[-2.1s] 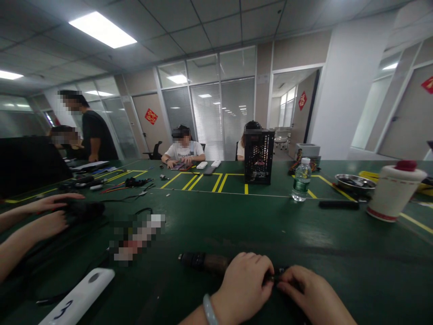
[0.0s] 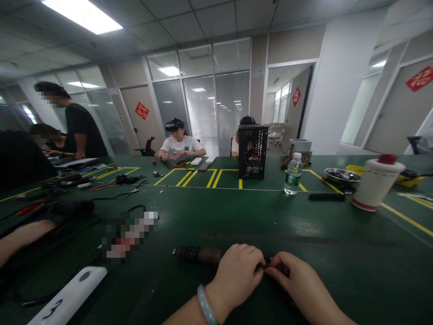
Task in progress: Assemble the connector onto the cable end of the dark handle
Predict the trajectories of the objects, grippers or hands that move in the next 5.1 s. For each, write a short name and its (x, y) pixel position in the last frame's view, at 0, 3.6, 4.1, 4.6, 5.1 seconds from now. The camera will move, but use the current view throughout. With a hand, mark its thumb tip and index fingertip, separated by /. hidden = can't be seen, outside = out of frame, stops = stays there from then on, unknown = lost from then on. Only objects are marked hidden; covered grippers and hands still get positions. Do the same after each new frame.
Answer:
dark cylindrical tool handle: (218, 257) hidden (215, 248) (217, 251) (218, 250)
black cable with yellow-tipped connector: (265, 267) hidden hidden hidden (261, 255)
left hand: (263, 269)/(264, 268) (283, 298)/(289, 266) (254, 247)/(260, 238) (253, 250)/(261, 244) (256, 262)/(261, 255)

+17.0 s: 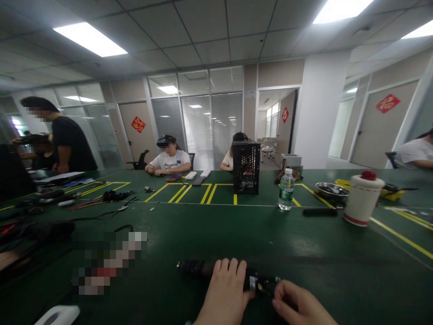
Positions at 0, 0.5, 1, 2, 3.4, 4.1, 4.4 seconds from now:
dark cylindrical tool handle: (213, 271) (217, 274) (214, 276) (211, 294) stops
black cable with yellow-tipped connector: (261, 288) (265, 289) (262, 285) (264, 293) (266, 300) (265, 303) (267, 305)
left hand: (254, 294)/(248, 264) (256, 300)/(263, 287) (255, 296)/(260, 287) (257, 300)/(262, 296) (263, 308)/(262, 302) (264, 308)/(263, 304) (262, 307)/(264, 305)
right hand: (275, 303)/(279, 311) (267, 298)/(274, 305) (271, 304)/(277, 307) (273, 301)/(276, 304) (273, 302)/(273, 309) (272, 306)/(269, 312) (274, 306)/(272, 312)

